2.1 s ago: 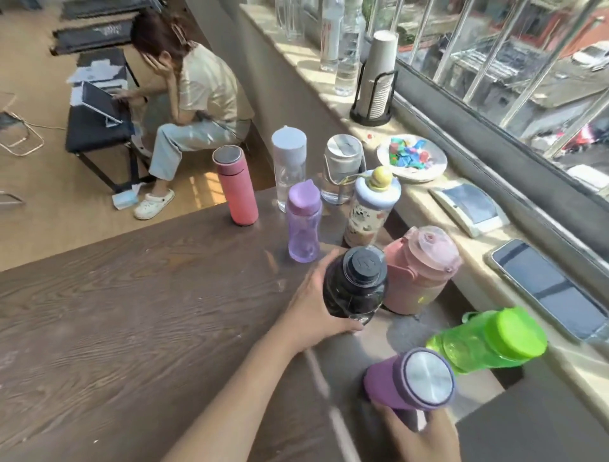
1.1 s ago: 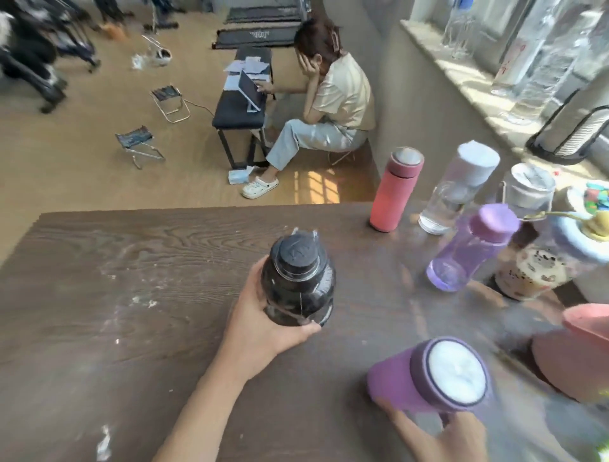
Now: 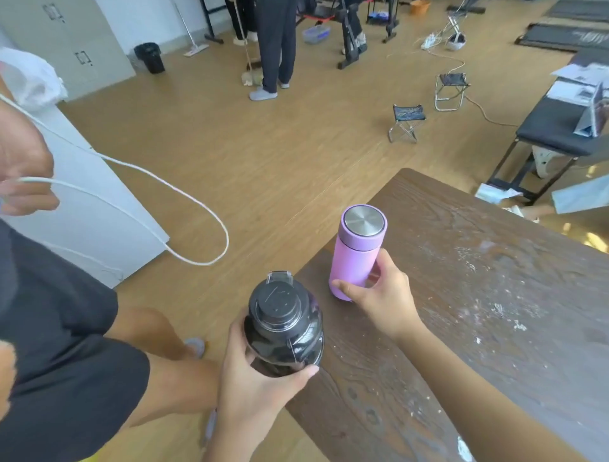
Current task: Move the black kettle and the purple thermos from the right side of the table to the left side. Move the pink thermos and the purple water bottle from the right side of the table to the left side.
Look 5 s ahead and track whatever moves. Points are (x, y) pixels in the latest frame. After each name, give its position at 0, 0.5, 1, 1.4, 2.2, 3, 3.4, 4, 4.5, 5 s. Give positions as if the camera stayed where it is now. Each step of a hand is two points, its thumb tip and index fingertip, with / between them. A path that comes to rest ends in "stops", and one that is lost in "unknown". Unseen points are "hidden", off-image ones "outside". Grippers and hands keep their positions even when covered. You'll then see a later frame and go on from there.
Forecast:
purple thermos: (357, 252) (345, 257) (328, 259) stops
pink thermos: outside outside outside outside outside (587, 249) (425, 225) (402, 207) stops
translucent purple water bottle: outside outside outside outside outside outside (496, 196) (438, 174) (429, 177) (429, 177)
left hand: (314, 378)/(271, 310) (324, 379)/(272, 308) (356, 394)/(347, 375) outside outside (565, 299)/(570, 269) (434, 257)/(412, 236) (415, 236)/(388, 215) (416, 246)/(385, 226) outside
right hand: (337, 286)/(356, 265) (328, 290)/(344, 263) (445, 333)/(469, 293) outside outside outside (469, 233)/(486, 216) (422, 207)/(440, 192) (440, 224)/(465, 199) outside

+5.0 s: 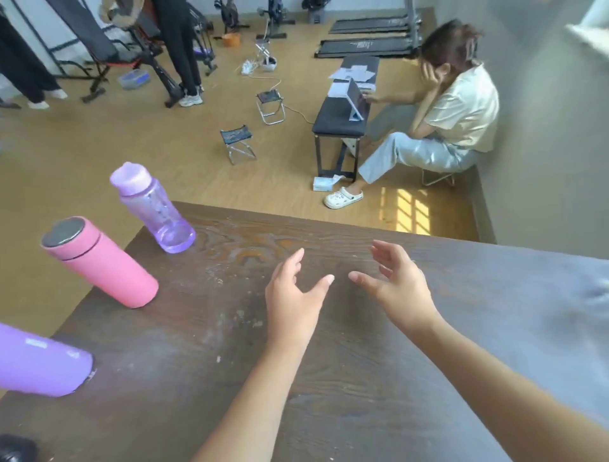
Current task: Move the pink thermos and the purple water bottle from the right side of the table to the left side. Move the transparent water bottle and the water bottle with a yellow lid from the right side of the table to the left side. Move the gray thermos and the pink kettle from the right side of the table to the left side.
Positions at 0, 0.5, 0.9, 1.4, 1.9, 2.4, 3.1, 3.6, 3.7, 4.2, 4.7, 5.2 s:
transparent bottle with white lid: outside outside outside outside (427, 252) (183, 264) (178, 264) (182, 270) stops
patterned bottle with yellow and blue lid: outside outside outside outside outside (282, 226) (218, 203) (214, 208) stops
left hand: (331, 275)/(302, 246) outside/(599, 255) outside outside (436, 301)/(410, 270) (227, 299)/(195, 277) (219, 302)/(193, 276) (222, 312)/(188, 281) (218, 321)/(188, 302) (421, 321)/(401, 282) outside outside
right hand: (350, 274)/(372, 243) outside outside outside (583, 323)/outside (259, 271)/(286, 248) (215, 254)/(233, 231) (221, 264)/(242, 234) (229, 268)/(257, 232) (444, 308)/(473, 274) outside outside

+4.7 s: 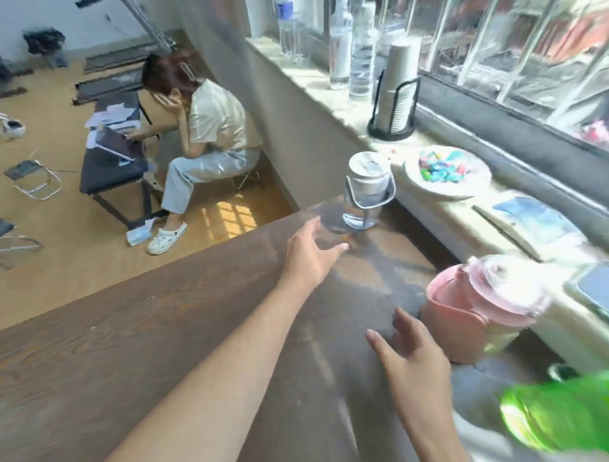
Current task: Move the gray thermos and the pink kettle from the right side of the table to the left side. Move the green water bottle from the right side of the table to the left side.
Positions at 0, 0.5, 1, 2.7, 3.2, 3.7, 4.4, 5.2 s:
gray thermos with handle: (367, 190) (363, 188) (346, 199) hidden outside outside hidden hidden
pink kettle: (481, 308) (474, 309) (482, 304) outside outside outside stops
green water bottle: (559, 415) (559, 415) (559, 415) (559, 415) (559, 415) (559, 415) (559, 415) (478, 348)
left hand: (346, 249)/(315, 221) (385, 223)/(343, 207) (370, 230)/(336, 213) unknown
right hand: (365, 339)/(389, 313) (418, 332)/(488, 342) (422, 321)/(504, 301) outside outside outside outside/(441, 447) (454, 392)/(468, 362)

